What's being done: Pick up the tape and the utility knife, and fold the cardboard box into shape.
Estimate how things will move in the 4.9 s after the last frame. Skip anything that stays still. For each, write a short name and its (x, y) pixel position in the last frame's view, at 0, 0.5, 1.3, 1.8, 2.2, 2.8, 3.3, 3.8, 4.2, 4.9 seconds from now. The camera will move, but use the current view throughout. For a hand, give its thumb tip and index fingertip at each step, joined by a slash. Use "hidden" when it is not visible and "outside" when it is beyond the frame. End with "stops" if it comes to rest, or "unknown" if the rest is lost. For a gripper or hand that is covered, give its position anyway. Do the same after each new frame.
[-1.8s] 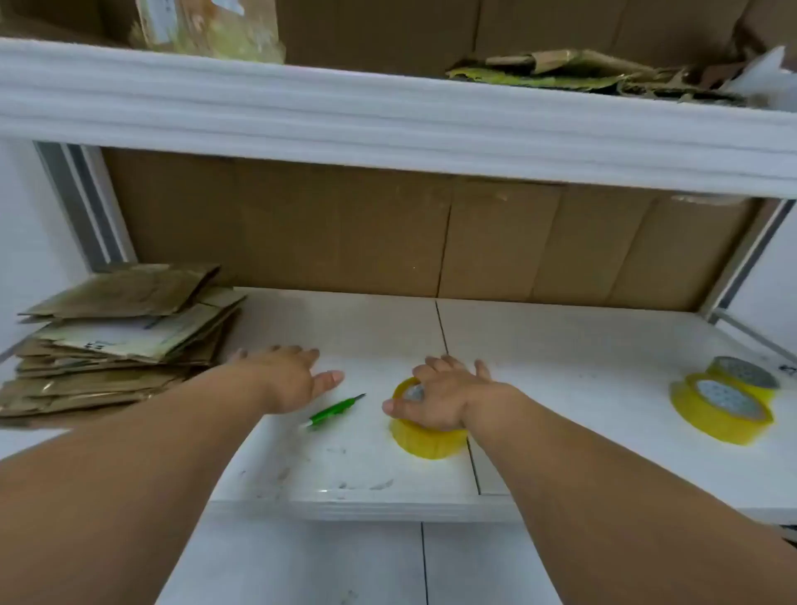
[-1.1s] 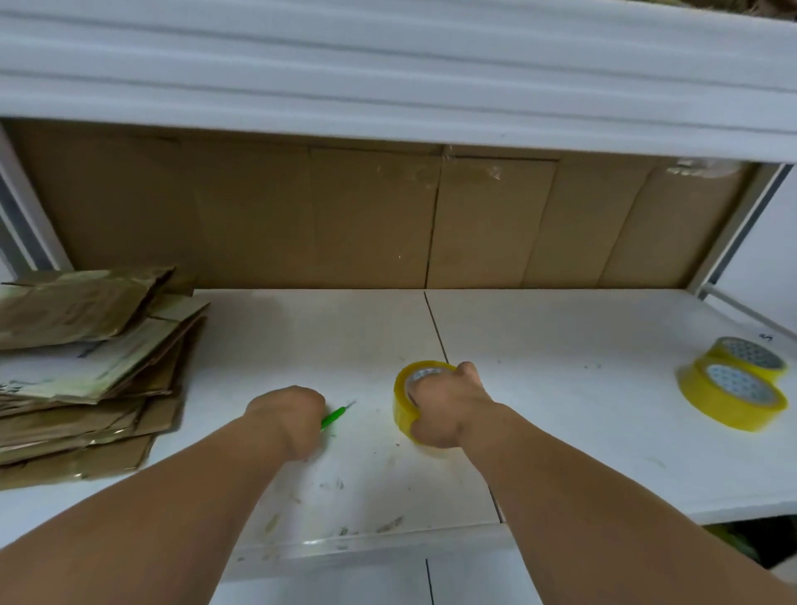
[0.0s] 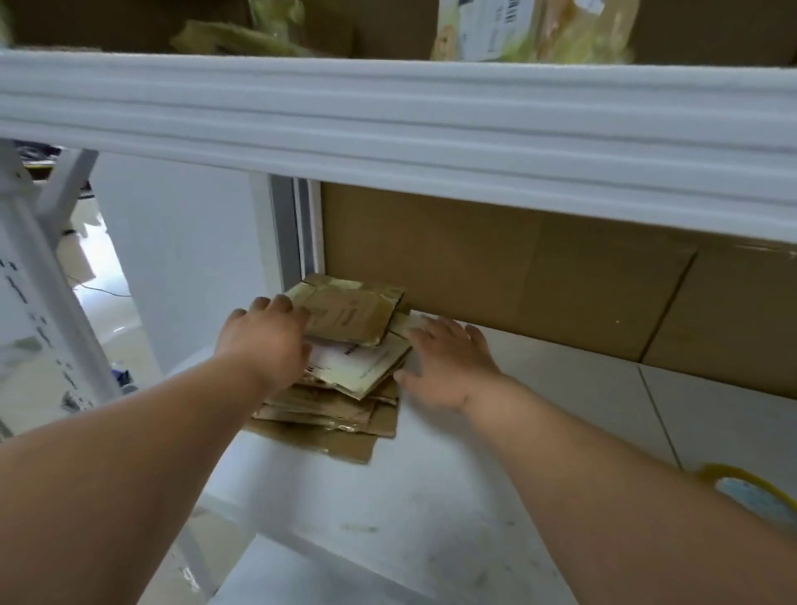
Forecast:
thick yellow tape roll: (750, 499) (750, 499) (750, 499) (750, 499) (750, 499) (750, 499) (750, 499) (750, 499) (750, 499) (744, 516)
small cardboard box with white label: (342, 311) (338, 285) (499, 401) (500, 480) (489, 481) (483, 477) (484, 482) (480, 482) (509, 491) (530, 492)
left hand: (311, 339)/(308, 312) (308, 297)/(331, 283) (414, 368)/(429, 357) (411, 390)/(423, 387) (447, 449)/(460, 437) (446, 439)/(442, 336) (448, 447)/(459, 389) (452, 449)/(465, 396) (491, 458)/(491, 386) (536, 475)/(516, 398)
right hand: (395, 366)/(404, 326) (386, 356)/(412, 323) (596, 421)/(611, 382) (579, 503)/(591, 429) (552, 492)/(544, 467) (538, 459)/(565, 378) (549, 460)/(543, 437) (555, 476)/(525, 444) (567, 464)/(589, 417) (733, 557)/(728, 509)

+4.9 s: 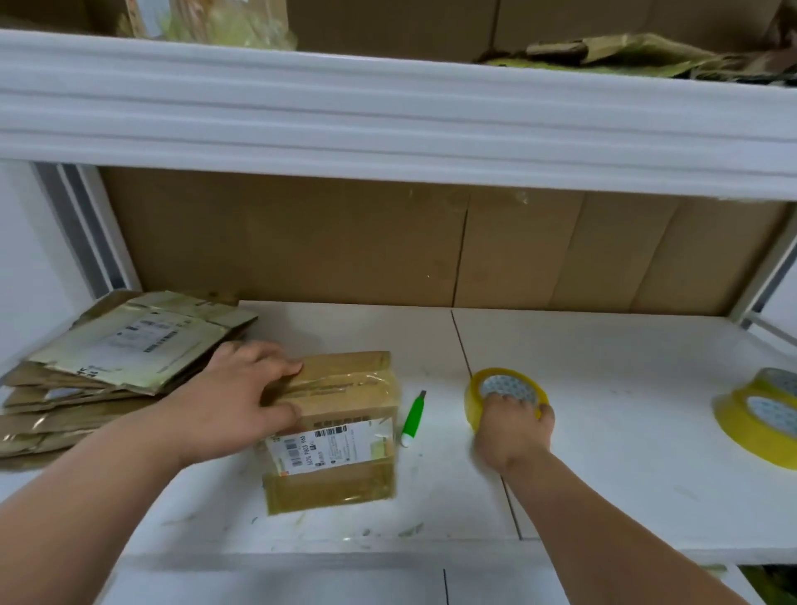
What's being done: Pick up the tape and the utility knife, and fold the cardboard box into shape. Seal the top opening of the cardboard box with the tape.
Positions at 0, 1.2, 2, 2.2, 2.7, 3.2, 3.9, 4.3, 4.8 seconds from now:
thick yellow tape roll: (506, 399) (349, 328) (348, 331) (354, 329) (370, 349) (401, 325) (387, 310) (390, 306) (539, 343)
small cardboard box with white label: (331, 430) (315, 437) (327, 433) stops
left hand: (314, 411)/(309, 354) (284, 376)/(287, 339) (323, 344)/(303, 291) (328, 375)/(305, 303) (296, 370)/(311, 295) (374, 293)/(374, 273) (344, 275)/(360, 238) (360, 286)/(369, 269) (505, 328)/(519, 319)
right hand: (493, 429)/(494, 398) (350, 393)/(335, 367) (398, 401)/(364, 369) (406, 361)/(417, 293) (402, 339)/(401, 282) (377, 354)/(399, 272) (369, 335)/(391, 269) (369, 331)/(395, 264) (525, 360)/(544, 324)

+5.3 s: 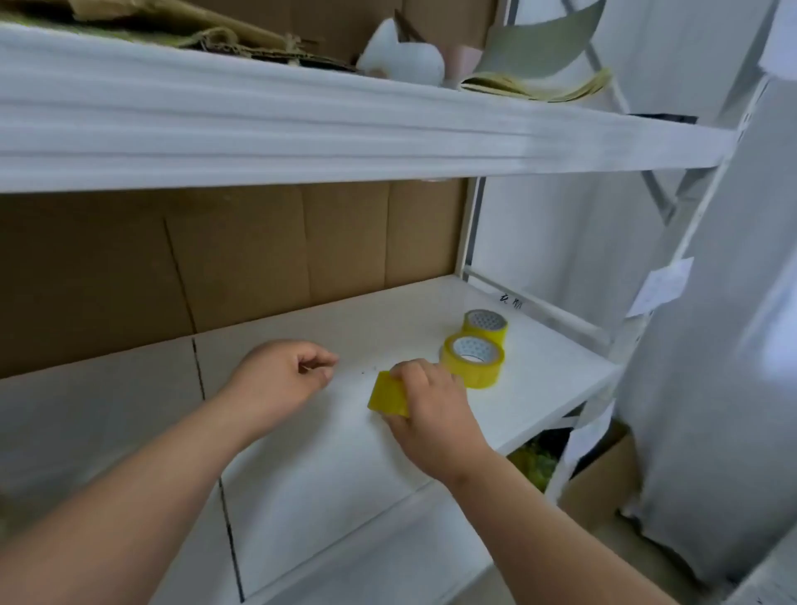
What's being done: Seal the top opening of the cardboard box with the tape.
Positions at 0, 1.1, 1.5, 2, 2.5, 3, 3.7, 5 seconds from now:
thick yellow tape roll: (394, 393) (478, 356) (473, 357) (464, 365) (464, 365) (464, 365) hidden hidden
thin yellow tape roll: (484, 328) (484, 328) (483, 326) (467, 303) (417, 324) (205, 384) outside outside
thick yellow tape roll: (472, 359) (536, 347) (523, 352) (523, 352) (523, 352) (523, 352) hidden hidden
left hand: (330, 367)/(339, 358) (461, 353)/(466, 343) (452, 362)/(455, 355) (417, 345)/(418, 340) (405, 303)/(399, 322) (160, 478)/(154, 440) outside outside
right hand: (385, 415)/(393, 378) (503, 350)/(483, 346) (500, 337)/(480, 327) (484, 305)/(484, 301) (452, 322)/(445, 318) (260, 363)/(232, 365) outside outside

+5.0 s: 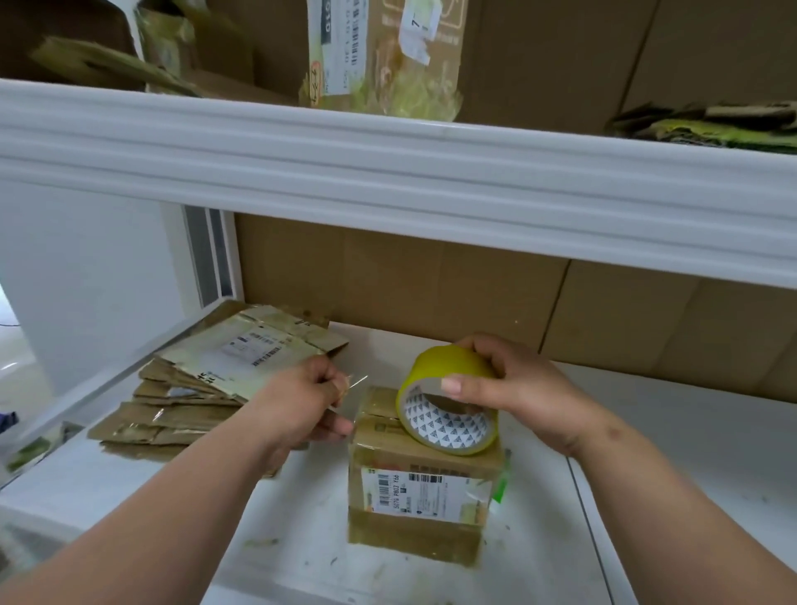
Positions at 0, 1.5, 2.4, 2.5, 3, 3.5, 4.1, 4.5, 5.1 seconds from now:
small cardboard box with white label: (421, 480) (421, 480) (443, 479) (444, 480) (433, 475) (398, 469) (387, 458) (384, 436) (386, 421)
thin yellow tape roll: (447, 399) (479, 404) (505, 407) (517, 411) (551, 445) (492, 460) (475, 464) (455, 470) (430, 518)
left hand: (339, 375)/(342, 390) (360, 426)/(369, 424) (438, 475)/(401, 366) (441, 478)/(404, 368) (424, 477)/(389, 370) (377, 484)/(364, 378) (432, 435)/(388, 378) (436, 421)/(402, 380) (410, 415)/(402, 384)
right hand: (447, 392)/(436, 360) (489, 393)/(467, 352) (508, 414)/(497, 373) (519, 410)/(504, 377) (522, 404)/(518, 405) (456, 426)/(455, 425) (470, 440)/(443, 429) (451, 440)/(456, 464) (430, 506)/(419, 503)

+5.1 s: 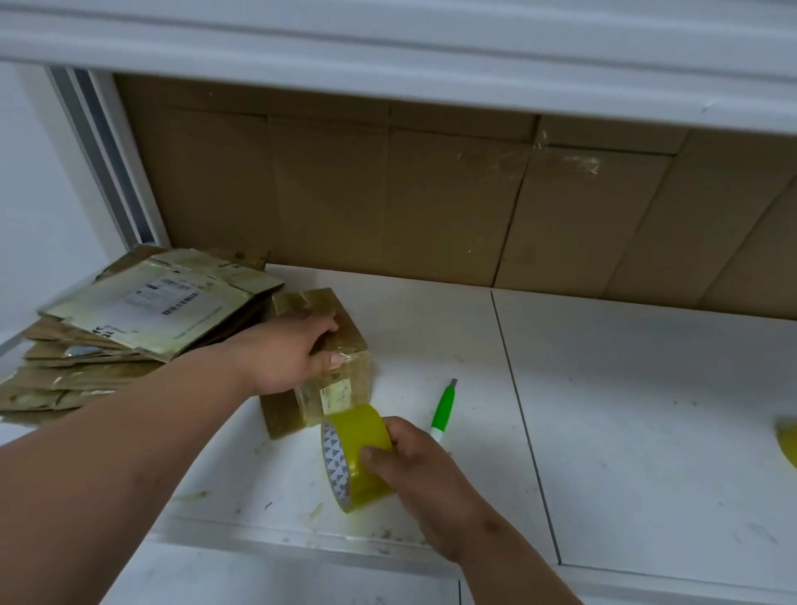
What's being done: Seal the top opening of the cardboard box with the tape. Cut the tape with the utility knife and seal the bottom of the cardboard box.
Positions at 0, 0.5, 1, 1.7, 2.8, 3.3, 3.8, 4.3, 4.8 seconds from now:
green utility knife: (443, 409) (443, 409) (448, 410) (366, 367) (343, 367) (409, 389) (415, 390) (423, 391) (431, 393)
small cardboard box with white label: (318, 362) (327, 343) (334, 336) (334, 336) (334, 336) (334, 336) (334, 333) (324, 336) (323, 333)
thin yellow tape roll: (356, 457) (348, 445) (344, 445) (345, 441) (341, 443) (340, 446) (298, 449) (254, 435) (258, 432)
left hand: (343, 354)/(338, 322) (332, 367)/(310, 351) (340, 387)/(329, 363) (329, 381)/(309, 334) (321, 385)/(305, 326) (326, 386)/(300, 326) (291, 376)/(273, 306) (314, 348)/(290, 332) (302, 338)/(290, 323)
right hand: (360, 443)/(351, 442) (338, 423)/(343, 395) (426, 409)/(446, 390) (363, 366)/(347, 355) (357, 363)/(346, 364) (420, 395)/(405, 388) (326, 350)/(332, 311) (325, 356)/(322, 318) (330, 346)/(319, 315)

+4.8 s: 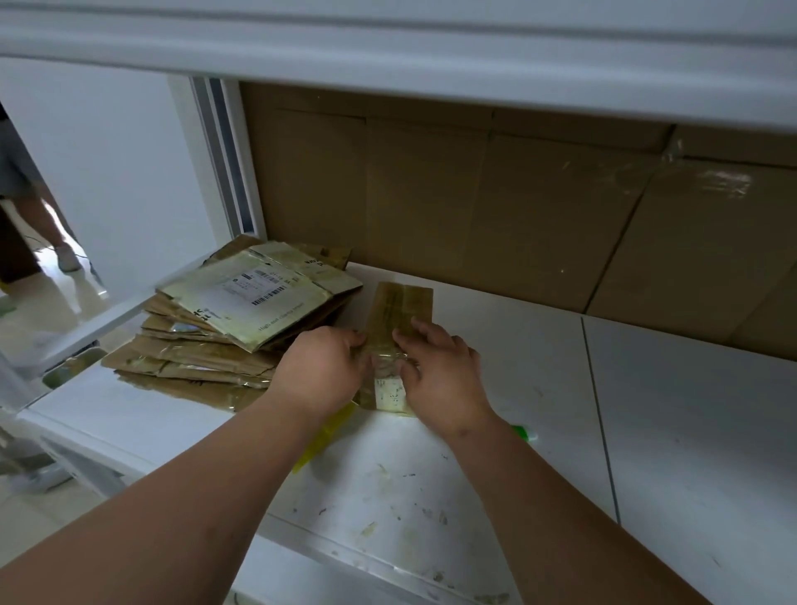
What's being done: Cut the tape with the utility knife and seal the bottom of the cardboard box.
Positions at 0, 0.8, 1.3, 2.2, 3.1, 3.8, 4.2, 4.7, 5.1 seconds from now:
small cardboard box with white label: (396, 346) (415, 346) (415, 346) (415, 346) (415, 346) (415, 346) (415, 346) (408, 341) (409, 339)
thin yellow tape roll: (321, 434) (384, 392) (414, 378) (433, 336) (515, 377) (459, 387) (452, 386) stops
left hand: (375, 347)/(364, 329) (358, 319)/(363, 296) (363, 326)/(358, 314) (374, 311)/(375, 298) (343, 328)/(345, 319) (350, 340)/(328, 331) (342, 347)/(356, 358) (395, 351)/(361, 311) (374, 350)/(366, 311)
right hand: (401, 359)/(394, 324) (411, 370)/(401, 391) (426, 410)/(417, 398) (466, 333)/(457, 345) (485, 339)/(496, 357) (433, 356)/(428, 365) (431, 348)/(428, 366) (408, 360)/(426, 372) (402, 352)/(429, 373)

